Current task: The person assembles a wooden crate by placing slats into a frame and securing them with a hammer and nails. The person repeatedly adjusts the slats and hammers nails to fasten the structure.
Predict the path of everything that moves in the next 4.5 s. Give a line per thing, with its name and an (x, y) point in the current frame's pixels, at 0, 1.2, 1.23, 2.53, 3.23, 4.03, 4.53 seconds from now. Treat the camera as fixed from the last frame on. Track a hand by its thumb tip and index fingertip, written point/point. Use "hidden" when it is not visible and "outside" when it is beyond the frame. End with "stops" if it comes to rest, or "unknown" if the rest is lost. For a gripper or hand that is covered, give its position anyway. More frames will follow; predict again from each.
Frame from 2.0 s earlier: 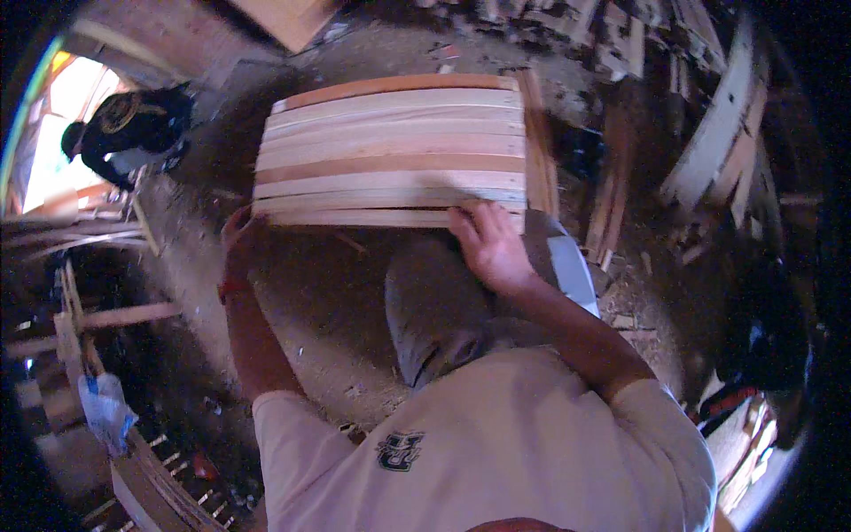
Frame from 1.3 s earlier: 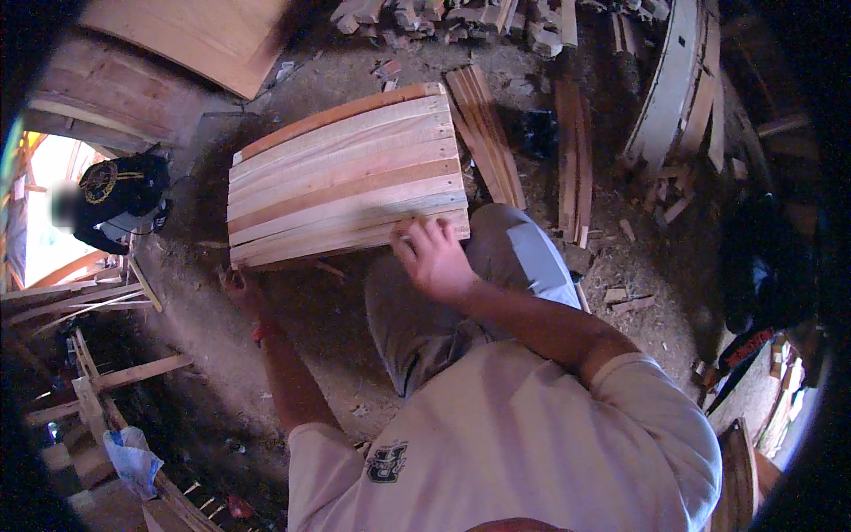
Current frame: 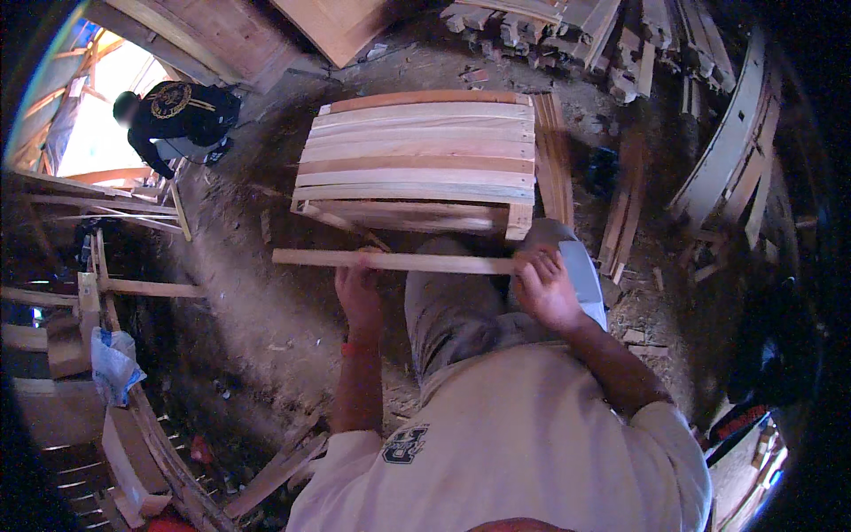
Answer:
thin pale wooden slat: (410, 262) (643, 256) (643, 257) (645, 271) stops
left hand: (362, 260)/(365, 253) (340, 266)/(350, 262) (335, 266)/(345, 260) (283, 170)/(305, 186) (300, 227)/(284, 218) (276, 218)/(279, 221) (268, 215)/(283, 228)
right hand: (524, 278)/(519, 269) (634, 287)/(640, 280) (631, 281)/(637, 274) (502, 205)/(510, 205) (508, 163)/(514, 154) (614, 316)/(612, 322) (601, 352)/(605, 354)

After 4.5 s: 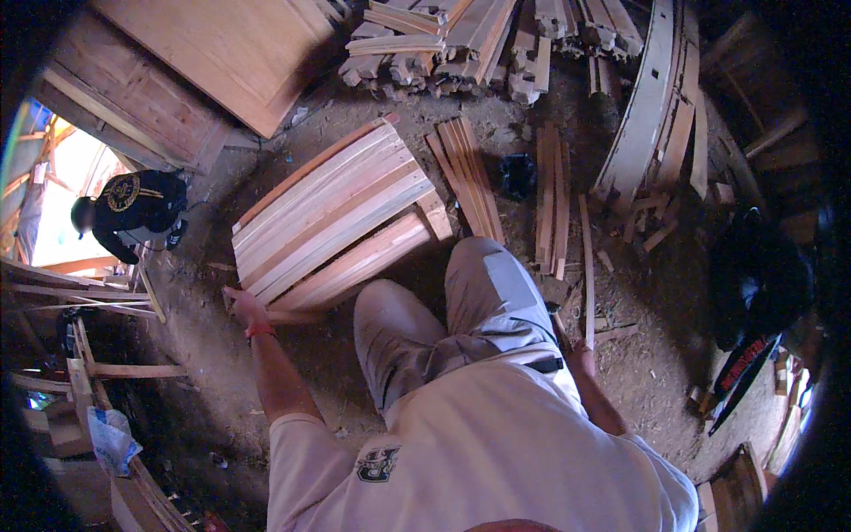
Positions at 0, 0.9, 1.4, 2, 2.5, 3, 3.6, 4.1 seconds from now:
slatted wooden crate: (339, 215) (336, 220) (343, 224) (377, 210) (366, 204) stops
left hand: (223, 286)/(240, 297) (225, 296)/(235, 297) (243, 329)/(256, 314) (284, 313)/(307, 296) (347, 306)/(336, 291) (438, 344)/(438, 328) (338, 301)/(339, 297) (258, 274)/(261, 274)
right hand: (571, 350)/(577, 350) (565, 302)/(567, 304) (539, 179)/(555, 179) (537, 184)/(542, 178) (513, 237)/(511, 217) (449, 332)/(443, 305) (583, 343)/(589, 345) (586, 340)/(592, 343)

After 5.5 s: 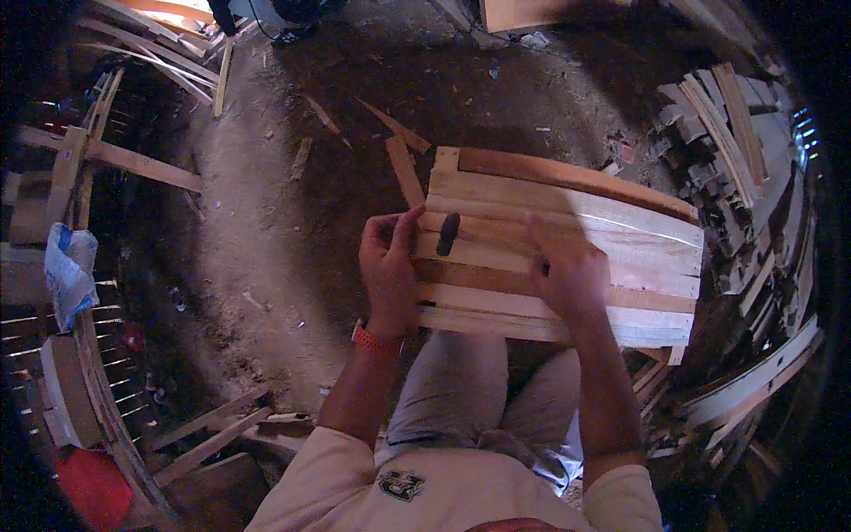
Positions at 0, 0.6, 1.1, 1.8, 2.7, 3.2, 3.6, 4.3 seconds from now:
wooden-handled hammer: (495, 239) (503, 232) (505, 232) (510, 230) (511, 229) (534, 202) (494, 222) (492, 222)
left hand: (409, 215)/(411, 218) (425, 204)/(427, 197) (429, 206)/(429, 199) (436, 207)/(433, 198) (435, 208)/(434, 197) (439, 205)/(441, 192) (447, 205)/(445, 190) (454, 201)/(450, 189)
right hand: (540, 262)/(527, 215) (547, 253)/(534, 217) (547, 254)/(535, 213) (555, 253)/(540, 213) (554, 253)/(540, 216) (559, 254)/(559, 221) (524, 288)/(523, 249) (525, 287)/(528, 252)

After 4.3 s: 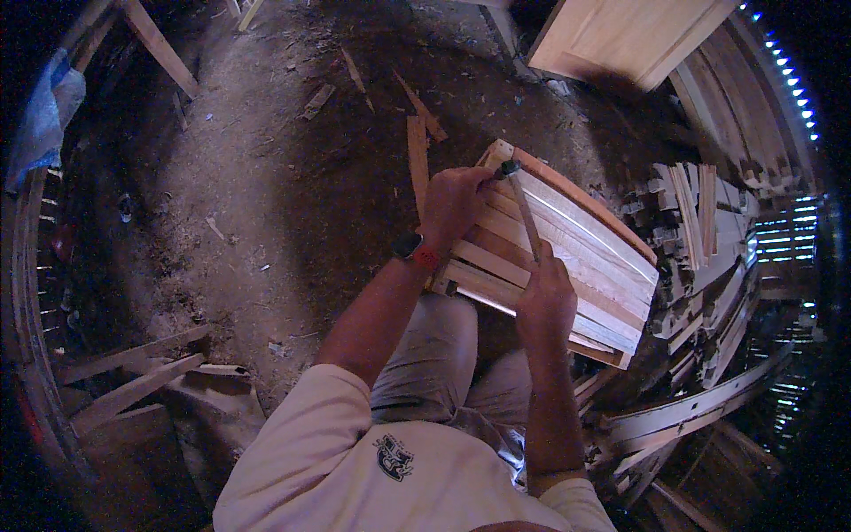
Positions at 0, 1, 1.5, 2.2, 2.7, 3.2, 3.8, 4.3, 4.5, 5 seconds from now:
wooden-handled hammer: (525, 213) (523, 212) (558, 203) (572, 192) (529, 215) (562, 206) (525, 218) (546, 209) (578, 202) (530, 216)
left hand: (491, 187)/(490, 176) (491, 181)/(489, 177) (488, 187)/(481, 166) (488, 218)/(479, 177) stops
right hand: (539, 271)/(546, 244) (536, 269)/(544, 242) (548, 268)/(558, 239) (560, 262)/(570, 234) (544, 274)/(549, 244) (553, 277)/(564, 242) (534, 277)/(542, 252) (546, 272)/(556, 243) (557, 271)/(567, 241) (550, 266)/(554, 243)

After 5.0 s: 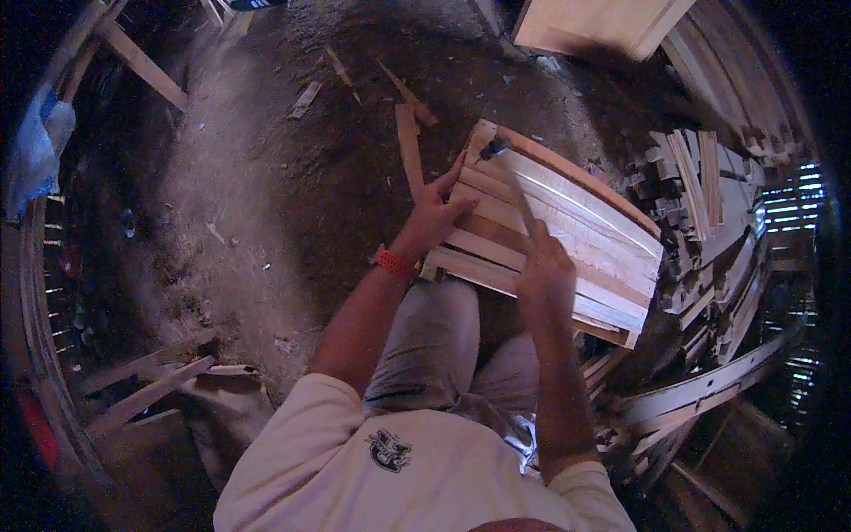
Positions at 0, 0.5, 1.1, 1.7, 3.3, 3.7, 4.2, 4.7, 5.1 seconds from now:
wooden-handled hammer: (520, 196) (587, 186) (580, 191) (606, 189) (589, 183) (523, 195) (514, 197) (564, 185) (529, 202)
left hand: (477, 202)/(468, 156) (478, 203)/(468, 157) (477, 202)/(470, 162) (474, 202)/(468, 163) (477, 202)/(468, 159) (475, 203)/(470, 164) (477, 201)/(469, 160) (474, 201)/(464, 162) (463, 188)/(465, 203)
right hand: (544, 246)/(548, 223) (549, 252)/(559, 225) (554, 247)/(568, 219) (566, 245)/(579, 223) (571, 244)/(589, 219) (540, 246)/(543, 223) (541, 248)/(545, 220) (560, 244)/(568, 221) (538, 255)/(542, 232)

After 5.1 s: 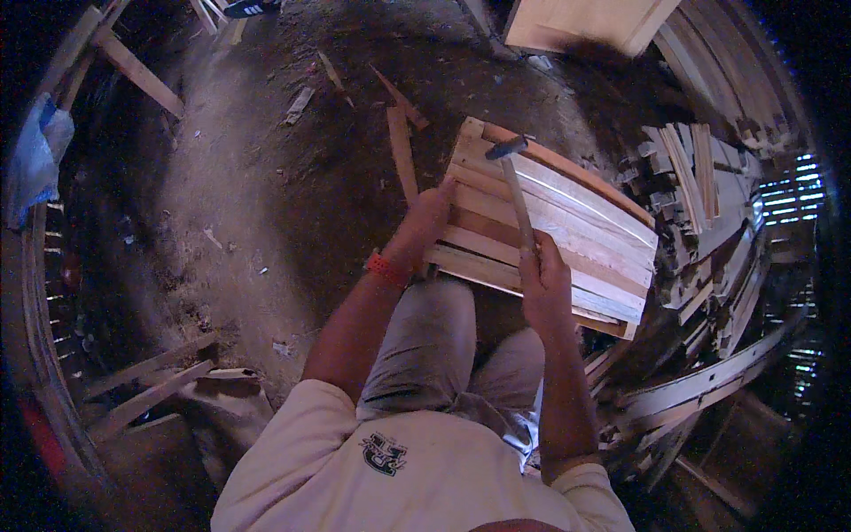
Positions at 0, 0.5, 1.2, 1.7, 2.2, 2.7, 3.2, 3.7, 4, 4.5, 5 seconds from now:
wooden-handled hammer: (517, 197) (514, 179) (502, 185) (493, 198) (501, 196) (526, 171) (575, 182) (503, 191) (493, 198) (512, 178) (542, 168)
left hand: (453, 186)/(456, 202) (453, 180)/(454, 214) (455, 193)/(457, 195) (456, 182)/(455, 210) (456, 183)/(458, 212) (446, 229)/(456, 235) stops
right hand: (529, 250)/(532, 226) (522, 235)/(531, 208) (514, 236)/(522, 213) (512, 240)/(519, 216) (510, 240)/(512, 228) (529, 234)/(539, 208) (537, 248)/(552, 222) (523, 248)/(528, 222) (513, 250)/(521, 221) (521, 251)/(526, 221) (527, 249)/(539, 214)

